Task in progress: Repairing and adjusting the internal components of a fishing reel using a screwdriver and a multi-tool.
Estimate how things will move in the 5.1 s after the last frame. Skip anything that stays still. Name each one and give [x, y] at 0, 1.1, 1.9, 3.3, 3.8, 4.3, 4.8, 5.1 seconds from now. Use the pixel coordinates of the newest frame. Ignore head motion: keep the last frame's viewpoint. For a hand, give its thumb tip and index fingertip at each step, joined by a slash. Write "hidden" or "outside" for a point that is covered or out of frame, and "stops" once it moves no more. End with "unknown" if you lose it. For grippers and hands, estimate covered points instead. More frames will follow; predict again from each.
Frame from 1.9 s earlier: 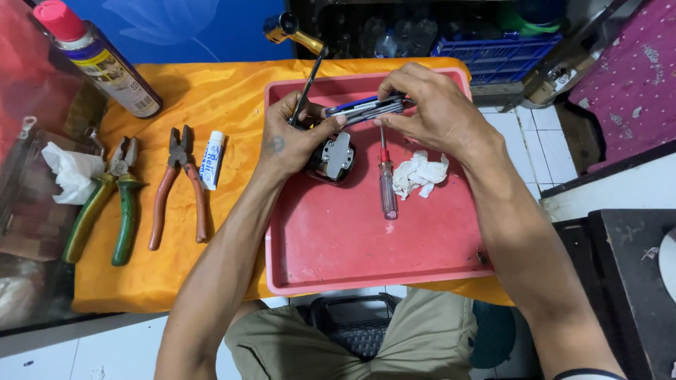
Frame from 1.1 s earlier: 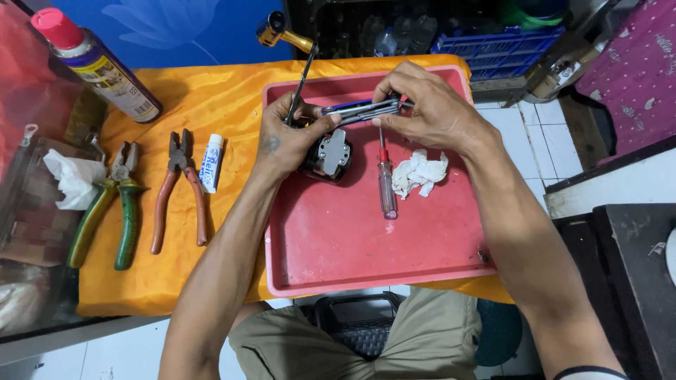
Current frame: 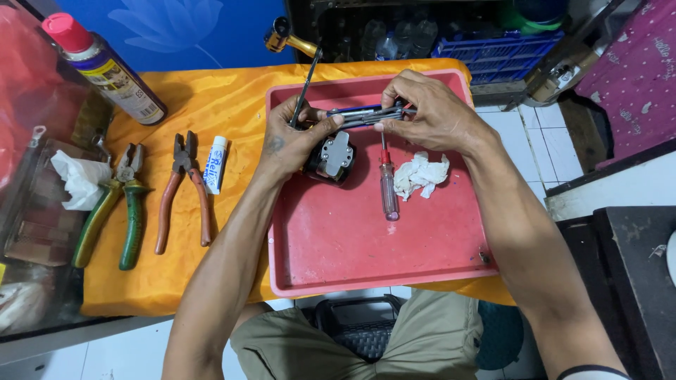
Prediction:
blue folding multi-tool: [365, 114] [363, 114] [363, 117] [359, 101] [366, 96] [392, 104] [389, 134] [401, 146]
left hand: [340, 119]/[305, 123] [341, 113]/[303, 124] [336, 111]/[299, 123] [345, 121]/[306, 127] [343, 119]/[310, 130] [322, 100]/[324, 125] [293, 97]/[314, 126] [296, 112]/[309, 124]
right hand: [378, 125]/[394, 113] [365, 111]/[357, 90] [376, 122]/[365, 100] [368, 79]/[354, 82] [355, 91]/[352, 73] [383, 111]/[365, 53] [359, 147]/[364, 123] [374, 152]/[386, 138]

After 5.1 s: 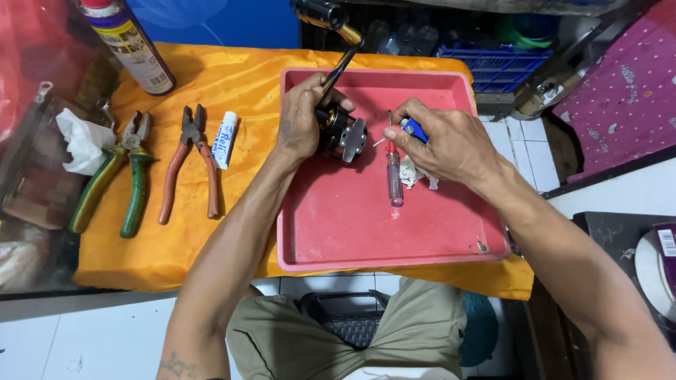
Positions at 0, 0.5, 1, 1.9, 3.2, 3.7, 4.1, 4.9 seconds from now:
black and gold fishing reel: [339, 134] [348, 135] [349, 142] [347, 145] [345, 136] [346, 135] [346, 136] [347, 152]
blue folding multi-tool: [415, 131] [420, 142] [409, 149] [394, 157] [386, 124] [380, 130] [371, 135] [397, 129]
left hand: [317, 89]/[328, 103] [342, 90]/[346, 111] [352, 93]/[351, 116] [355, 95]/[353, 119] [375, 122]/[365, 112] [378, 128]/[368, 107] [366, 119]/[365, 107] [362, 117]/[364, 105]
right hand: [390, 134]/[401, 123] [392, 150]/[400, 136] [387, 157]/[403, 150] [378, 162]/[392, 147] [436, 67]/[383, 83] [414, 75]/[376, 85] [383, 85]/[363, 90] [385, 91]/[375, 94]

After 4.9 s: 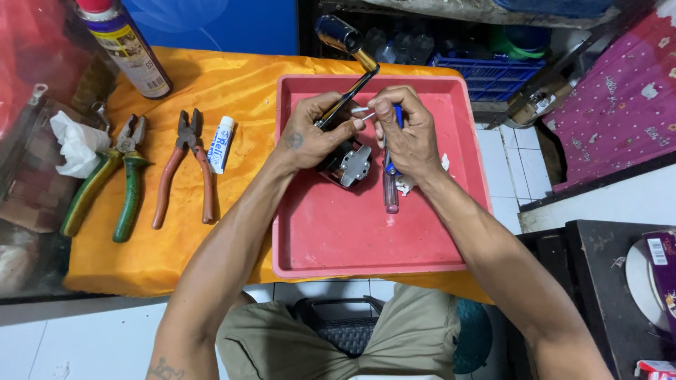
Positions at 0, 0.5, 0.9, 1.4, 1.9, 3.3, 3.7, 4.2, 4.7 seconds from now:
black and gold fishing reel: [344, 159] [341, 169] [343, 167] [338, 161] [338, 157] [343, 152] [344, 151] [342, 154] [331, 138]
blue folding multi-tool: [394, 137] [394, 143] [395, 145] [400, 116] [412, 149] [411, 157] [448, 159] [446, 143] [380, 131]
crumpled white tissue: [423, 176] [423, 176] [423, 176] [423, 176] [423, 176] [423, 176] [423, 176] [434, 156] [348, 105]
left hand: [359, 124]/[361, 113] [367, 129]/[371, 119] [355, 120]/[363, 110] [341, 112]/[351, 107] [332, 103]/[348, 102] [355, 116]/[355, 125] [355, 117]/[354, 120] [352, 118]/[362, 109] [325, 94]/[351, 77]
right hand: [383, 100]/[373, 102] [366, 109]/[381, 103] [376, 129]/[376, 97] [380, 120]/[389, 86] [397, 166]/[394, 139] [396, 159]/[400, 166] [424, 161]/[436, 170] [434, 159]/[436, 140] [340, 111]/[344, 106]

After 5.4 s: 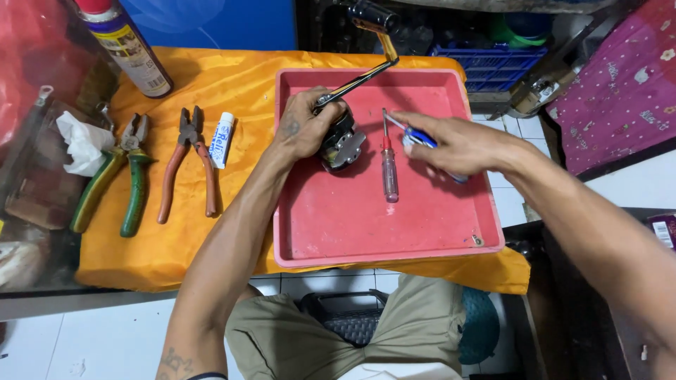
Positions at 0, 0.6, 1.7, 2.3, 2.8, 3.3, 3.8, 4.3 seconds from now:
blue folding multi-tool: [428, 145] [401, 168] [406, 165] [399, 163] [398, 163] [393, 158] [392, 156] [388, 155]
left hand: [345, 107]/[343, 112] [355, 118]/[349, 111] [354, 116]/[346, 120] [357, 106]/[343, 123] [356, 104]/[342, 123] stops
right hand: [413, 152]/[395, 127] [396, 178]/[369, 153] [390, 166]/[368, 148] [383, 167]/[361, 149] [383, 169]/[362, 153] [380, 164]/[358, 152] [385, 163]/[367, 150] [380, 159]/[367, 151]

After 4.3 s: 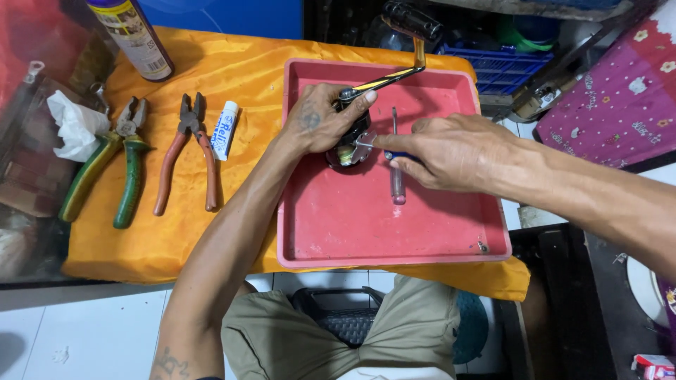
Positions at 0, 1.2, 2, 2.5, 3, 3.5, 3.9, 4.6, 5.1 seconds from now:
black and gold fishing reel: [349, 140] [350, 145] [348, 136] [348, 133] [351, 123] stops
blue folding multi-tool: [404, 156] [402, 159] [442, 135] [427, 127] [395, 113] [391, 115] [387, 120] [387, 123] [389, 125]
left hand: [372, 95]/[355, 120] [373, 95]/[350, 123] [359, 88]/[348, 112] [368, 93]/[354, 109] [377, 123]/[356, 106] [372, 126]/[352, 106] [374, 131]/[356, 110] stops
right hand: [396, 160]/[381, 150] [399, 169]/[381, 142] [448, 115]/[410, 107] [432, 121]/[406, 100] [395, 105]/[393, 76] [390, 108]/[397, 76] [385, 114]/[392, 81] [383, 119]/[393, 82] [384, 120]/[394, 84]

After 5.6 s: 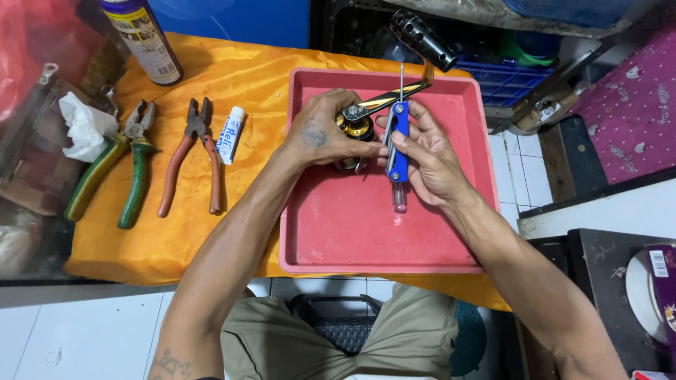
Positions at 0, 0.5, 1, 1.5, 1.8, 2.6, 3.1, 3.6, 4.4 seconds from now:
blue folding multi-tool: [397, 141] [406, 135] [418, 143] [422, 147] [430, 151] [431, 145] [427, 142] [419, 152] [407, 158]
left hand: [380, 154]/[362, 120] [375, 152]/[363, 122] [366, 135]/[354, 113] [371, 137]/[357, 116] [375, 137]/[358, 118] [379, 140]/[363, 120] [380, 150]/[365, 124] [377, 129]/[362, 119] [365, 106]/[353, 111]
right hand: [394, 133]/[400, 103] [399, 131]/[404, 103] [400, 148]/[403, 98] [409, 152]/[403, 122] [414, 152]/[409, 126] [408, 142]/[412, 127] [398, 151]/[397, 142] [415, 171]/[399, 139] [395, 176]/[389, 138]

